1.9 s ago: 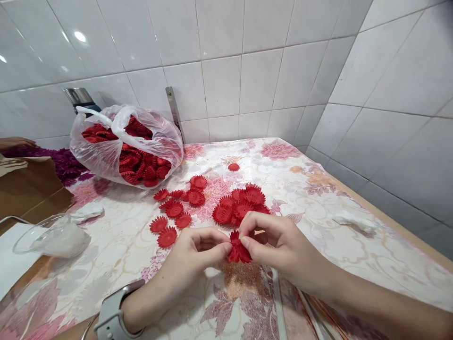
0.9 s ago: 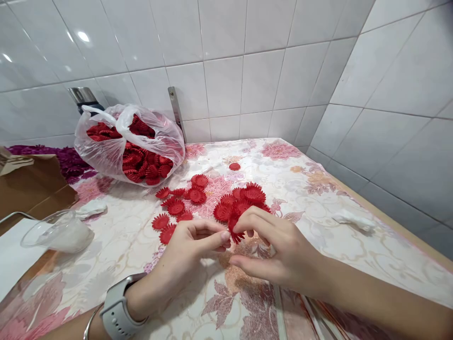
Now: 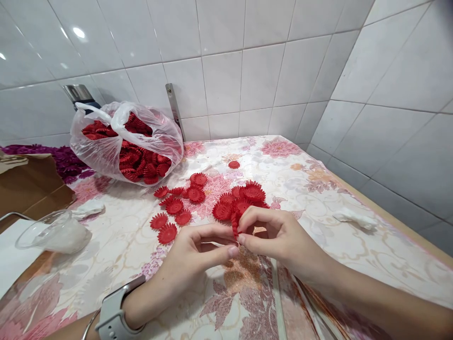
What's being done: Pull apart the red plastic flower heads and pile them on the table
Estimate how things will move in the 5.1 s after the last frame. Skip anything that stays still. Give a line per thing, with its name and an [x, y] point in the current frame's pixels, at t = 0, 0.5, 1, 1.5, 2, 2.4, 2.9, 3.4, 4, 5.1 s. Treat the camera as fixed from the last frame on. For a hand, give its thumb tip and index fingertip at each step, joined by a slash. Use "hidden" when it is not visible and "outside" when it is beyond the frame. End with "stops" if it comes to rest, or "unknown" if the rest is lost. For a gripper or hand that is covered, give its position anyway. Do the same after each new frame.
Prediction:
red plastic flower head: [236, 227] [232, 225] [235, 229] [231, 224] [233, 227] [233, 229] [234, 236] [227, 223] [230, 230] [235, 237]
left hand: [244, 252]/[243, 243] [235, 231]/[239, 242] [240, 244]/[238, 243] [233, 229]/[236, 240] [232, 232]/[236, 239] [242, 249]/[239, 244] [234, 239]/[234, 250] [230, 229]/[227, 241] [234, 241]/[232, 251] [236, 250]/[233, 258]
right hand: [236, 238]/[243, 240] [235, 237]/[234, 236] [233, 240]/[239, 242] [231, 238]/[235, 240] [238, 233]/[236, 237] [233, 240]/[235, 245] [234, 229]/[239, 237] [253, 199]/[248, 200] [235, 240]/[232, 247] [231, 233]/[238, 244]

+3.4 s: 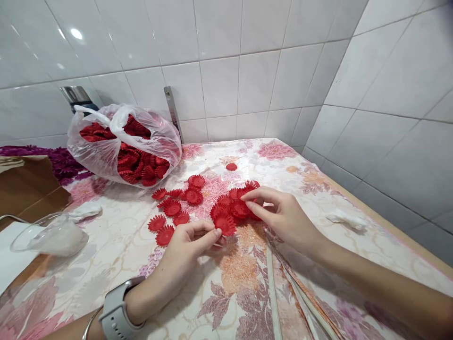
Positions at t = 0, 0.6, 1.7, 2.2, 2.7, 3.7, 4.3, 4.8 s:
red plastic flower head: [224, 225] [228, 231] [233, 237] [227, 223] [198, 213] stops
stack of red flower heads: hidden hidden hidden hidden hidden hidden [134, 159] [226, 213]
left hand: [227, 230]/[224, 242] [231, 242]/[229, 251] [233, 250]/[230, 259] [224, 229]/[223, 238] [158, 175]/[160, 167] [142, 165]/[138, 159] [150, 163]/[145, 155] [223, 206]/[221, 200]
right hand: [249, 201]/[244, 202] [232, 241]/[229, 248] [227, 234]/[235, 245] [251, 193]/[254, 196] [245, 216]/[237, 221] [240, 220]/[235, 226] [240, 220]/[235, 226] [240, 217]/[237, 214]

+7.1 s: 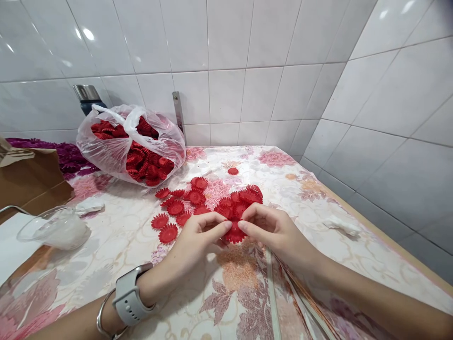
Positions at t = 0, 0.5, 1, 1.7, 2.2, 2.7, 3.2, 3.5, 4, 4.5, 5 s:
stack of red flower heads: [234, 230] [237, 233] [237, 231] [245, 241] [235, 225] [236, 228] [231, 229] [238, 233] [239, 238] [244, 226] [244, 227]
left hand: [237, 224]/[233, 235] [236, 221]/[231, 239] [239, 224]/[230, 242] [251, 251]/[246, 264] [243, 232]/[234, 247] [246, 238]/[238, 248] [235, 224]/[234, 229] [239, 234]/[234, 229] [241, 231]/[231, 235] [239, 229]/[236, 220] [238, 229]/[237, 222]
right hand: [235, 226]/[243, 229] [239, 236]/[242, 241] [239, 232]/[249, 238] [242, 224]/[254, 249] [248, 228]/[237, 222] [243, 233]/[227, 227] [238, 236]/[230, 228] [242, 225]/[241, 222] [247, 233]/[243, 228] [253, 221]/[245, 225] [251, 226]/[249, 226]

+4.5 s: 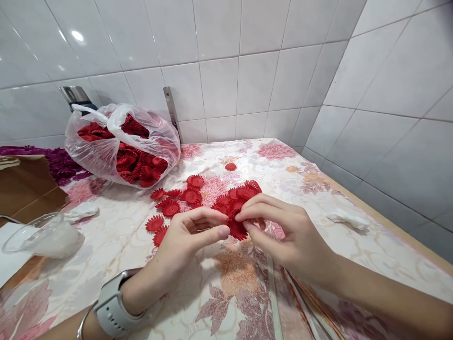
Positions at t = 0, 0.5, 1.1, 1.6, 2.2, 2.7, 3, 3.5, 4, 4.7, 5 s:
left hand: [233, 230]/[230, 221] [230, 232]/[228, 224] [233, 235]/[230, 227] [237, 240]/[233, 227] [233, 235]/[227, 221] [232, 234]/[228, 222] stops
right hand: [248, 221]/[239, 226] [243, 228]/[240, 228] [243, 231]/[242, 235] [238, 235]/[241, 236] [239, 231]/[238, 227] [239, 228]/[237, 228] [240, 228]/[237, 226] [240, 226]/[238, 225] [240, 222]/[239, 228] stops

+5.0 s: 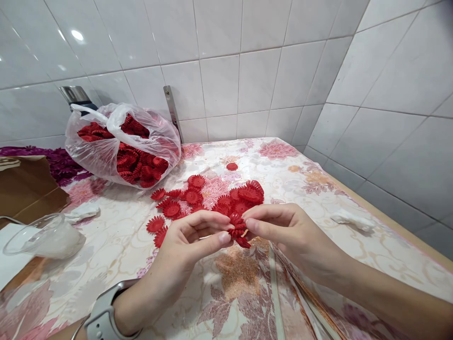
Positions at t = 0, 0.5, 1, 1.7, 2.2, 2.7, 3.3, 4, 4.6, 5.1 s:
stack of red flower heads: [239, 230] [238, 229] [239, 228] [238, 237] [230, 225] [223, 228] [231, 236] [234, 237] [239, 239] [239, 237]
left hand: [233, 234]/[230, 222] [234, 235]/[231, 225] [238, 245]/[240, 232] [235, 234]/[238, 234] [225, 227]/[224, 230] [221, 236]/[221, 235] [235, 233]/[238, 248] [233, 235]/[229, 245] [238, 243]/[236, 243] [235, 239]/[236, 243]
right hand: [243, 224]/[240, 229] [241, 231]/[240, 229] [244, 237]/[244, 246] [238, 236]/[243, 242] [242, 228]/[249, 235] [263, 191]/[265, 192] [245, 242]/[243, 243] [236, 231]/[245, 243] [236, 238]/[244, 246] [240, 234]/[254, 239]

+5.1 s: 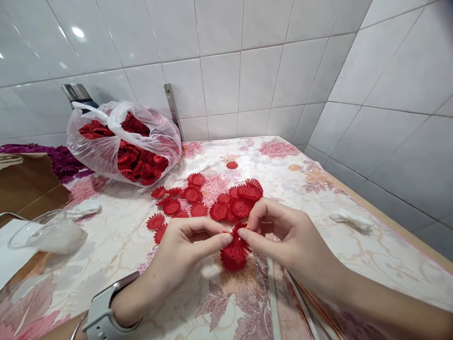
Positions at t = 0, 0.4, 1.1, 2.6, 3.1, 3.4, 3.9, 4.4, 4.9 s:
stack of red flower heads: [237, 234] [233, 230] [234, 230] hidden hidden hidden [196, 227] [196, 227] hidden
stack of red flower heads: [234, 256] [234, 256] [234, 256] [242, 232] [236, 228] [239, 234] [242, 246] [238, 239] [228, 229]
left hand: [233, 236]/[234, 240] [234, 238]/[232, 243] [236, 244]/[232, 244] [240, 242]/[239, 225] [230, 243]/[239, 218] [227, 253]/[240, 227] [233, 264]/[251, 234] [242, 266]/[242, 230] [221, 232]/[226, 215]
right hand: [239, 231]/[251, 236] [234, 237]/[236, 242] [235, 233]/[240, 246] [239, 219]/[241, 230] [238, 231]/[243, 231] [240, 249]/[243, 242] [243, 259]/[252, 254] [238, 245]/[245, 255] [238, 233]/[248, 238]

